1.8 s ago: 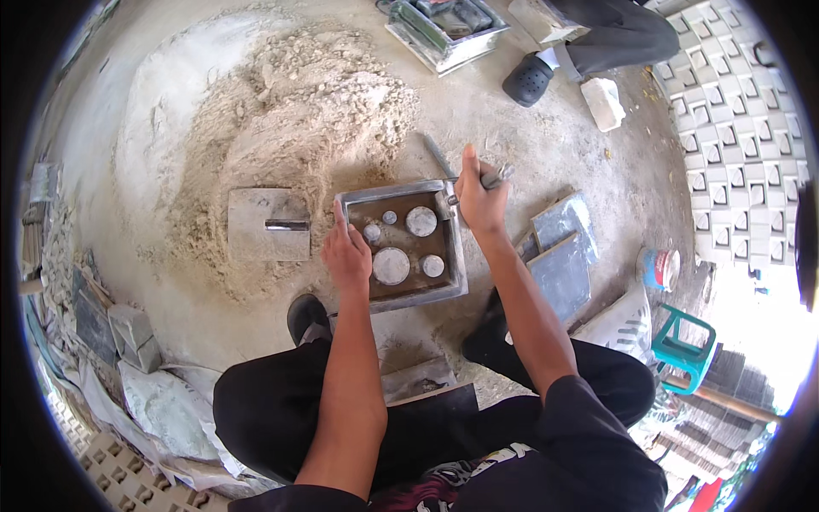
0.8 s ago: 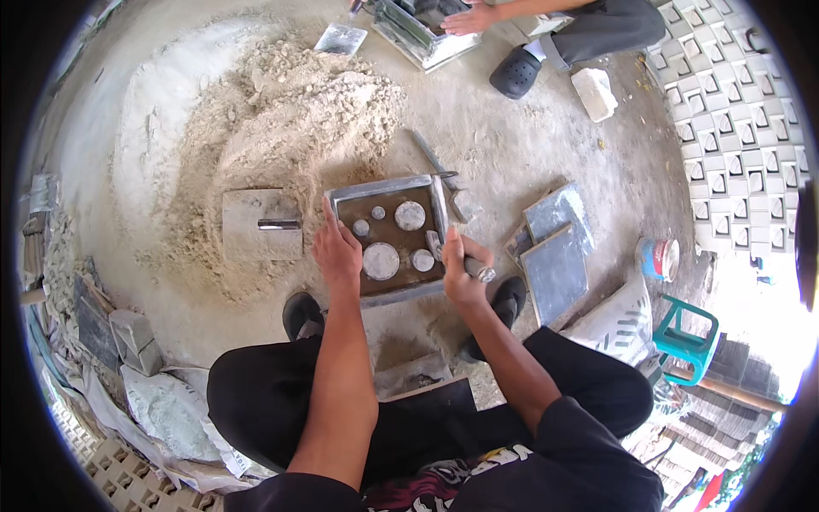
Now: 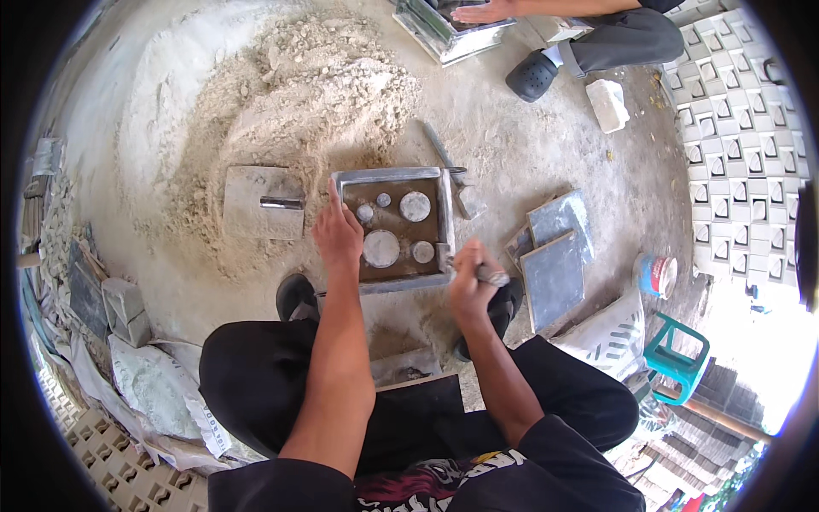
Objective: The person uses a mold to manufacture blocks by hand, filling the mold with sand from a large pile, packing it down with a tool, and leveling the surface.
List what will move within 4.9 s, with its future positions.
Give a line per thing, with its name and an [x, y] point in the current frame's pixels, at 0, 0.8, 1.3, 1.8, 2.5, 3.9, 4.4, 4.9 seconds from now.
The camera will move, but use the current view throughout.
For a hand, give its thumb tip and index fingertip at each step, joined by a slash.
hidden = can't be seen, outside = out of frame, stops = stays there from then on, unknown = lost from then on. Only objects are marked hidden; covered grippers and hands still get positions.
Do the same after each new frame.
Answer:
metal tamping tool: [471, 268] [482, 231] [473, 193] [461, 168] [451, 178] [463, 171] [427, 174] [402, 174]
right hand: [477, 247]/[464, 268] [497, 207]/[477, 232] [490, 159]/[478, 191] [460, 133]/[457, 166] [446, 148]/[450, 176] [458, 144]/[463, 177] [404, 150]/[415, 174] [374, 152]/[387, 176]

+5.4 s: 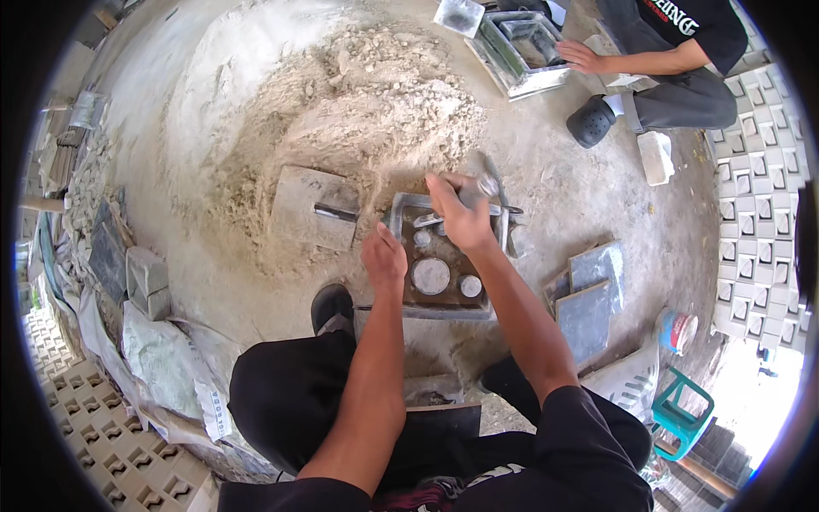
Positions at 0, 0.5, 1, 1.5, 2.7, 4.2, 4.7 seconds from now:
metal tamping tool: [454, 205] [488, 210] [504, 201] [454, 205] [517, 214] [528, 222] [529, 211]
right hand: [430, 182]/[440, 207] [472, 186]/[475, 208] [490, 176]/[489, 201] [429, 180]/[435, 201] [518, 191]/[521, 219] [522, 198]/[519, 224] [536, 190]/[531, 222]

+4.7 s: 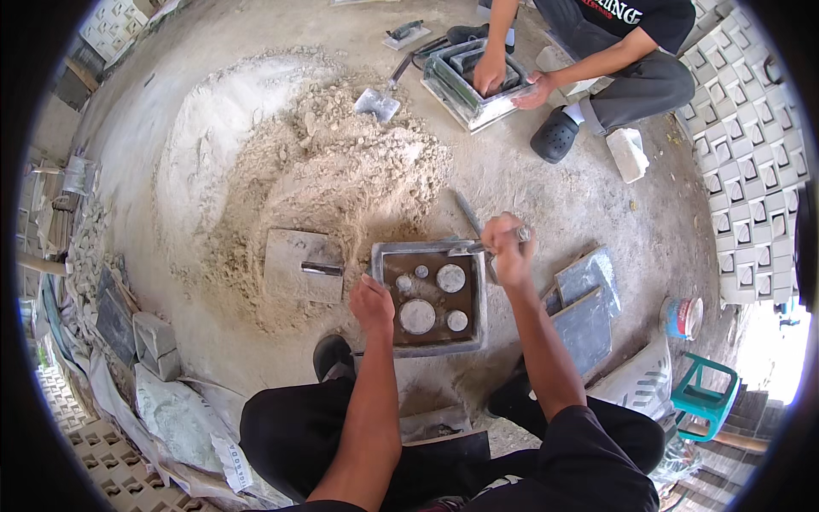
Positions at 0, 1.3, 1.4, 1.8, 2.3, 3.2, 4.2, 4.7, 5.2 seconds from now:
metal tamping tool: [495, 243] [499, 264] [489, 262] [503, 262] [494, 261] [458, 259] [408, 261] [439, 263] [486, 252]
right hand: [498, 222]/[499, 253] [505, 237]/[501, 266] [502, 233]/[497, 262] [506, 231]/[502, 260] [507, 238]/[502, 269] [448, 233]/[452, 260] [388, 236]/[396, 256] [423, 239]/[436, 265] [485, 226]/[487, 257]

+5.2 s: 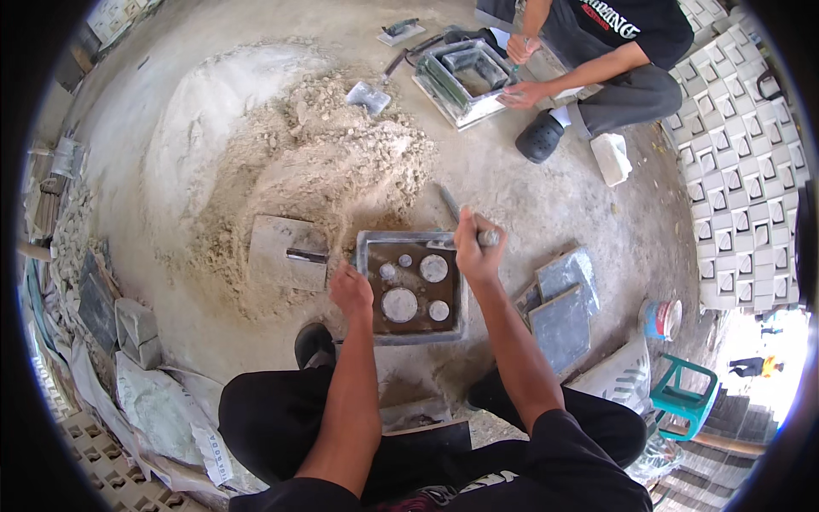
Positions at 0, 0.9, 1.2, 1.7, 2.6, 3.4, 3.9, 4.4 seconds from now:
right hand: [467, 215]/[468, 246] [471, 226]/[472, 250] [473, 223]/[476, 251] [478, 235]/[472, 255] [479, 226]/[475, 253] [468, 220]/[468, 249] [487, 211]/[487, 242] [464, 245]/[468, 248]

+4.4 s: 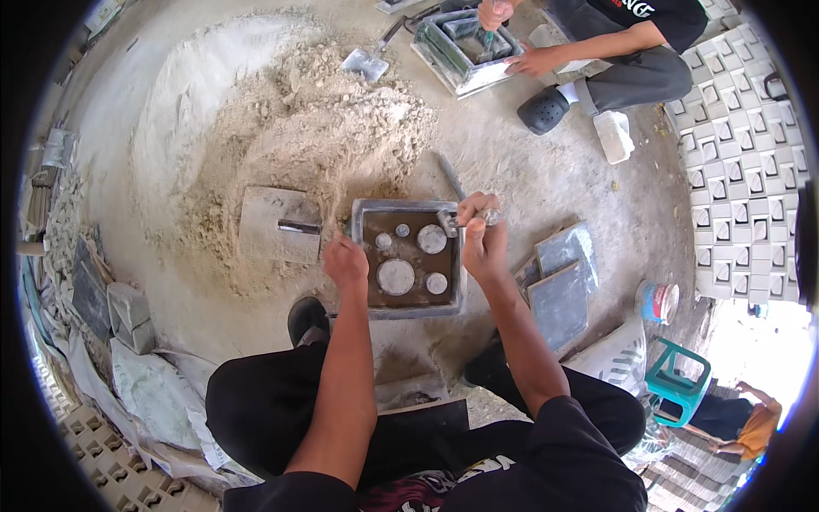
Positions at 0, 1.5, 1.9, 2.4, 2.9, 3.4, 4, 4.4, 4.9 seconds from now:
metal tamping tool: [468, 220] [488, 234] [497, 245] [497, 216] [480, 227] [468, 215] [478, 228] [464, 260] [460, 240]
left hand: [342, 233]/[344, 240] [369, 227]/[353, 202] [367, 226]/[355, 201] [366, 226]/[354, 199] [369, 224]/[351, 214] [365, 223]/[347, 221] [356, 242]/[336, 239] [358, 258]/[343, 263] [362, 260]/[348, 269]
right hand: [468, 215]/[472, 219] [499, 204]/[487, 230] [502, 214]/[489, 240] [500, 182]/[487, 211] [476, 194]/[474, 220] [453, 195]/[462, 227] [471, 229]/[478, 218] [445, 271]/[466, 269] [445, 249]/[462, 248]

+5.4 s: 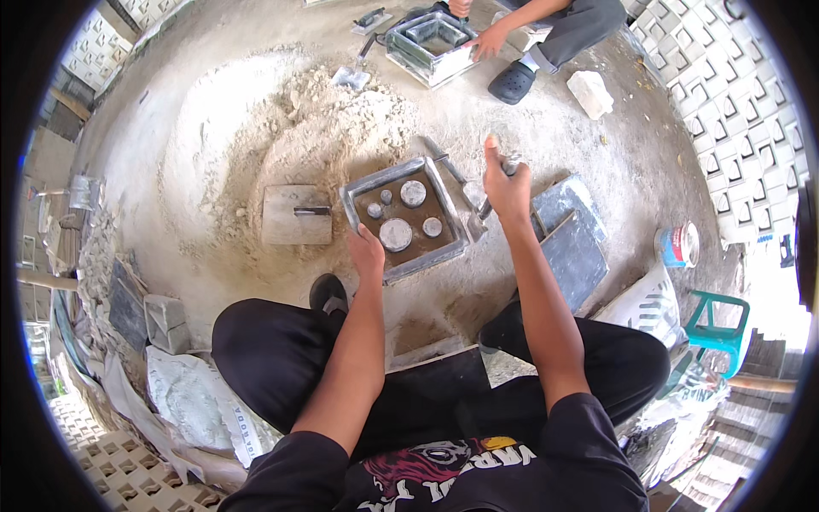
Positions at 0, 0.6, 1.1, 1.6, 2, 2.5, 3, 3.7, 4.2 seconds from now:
metal tamping tool: [496, 189] [457, 154] [456, 181] [471, 213] [481, 219] [466, 207] [460, 174] [452, 167] [457, 183]
left hand: [360, 226]/[354, 231] [361, 223]/[357, 242] [362, 224]/[353, 244] [366, 227]/[349, 212] stops
right hand: [483, 146]/[488, 176] [452, 112]/[454, 147] [452, 150]/[452, 177] [473, 181]/[473, 211] [484, 190]/[479, 221] [466, 181]/[465, 209] [468, 140]/[468, 170] [448, 141]/[455, 167] [461, 158]/[466, 182]

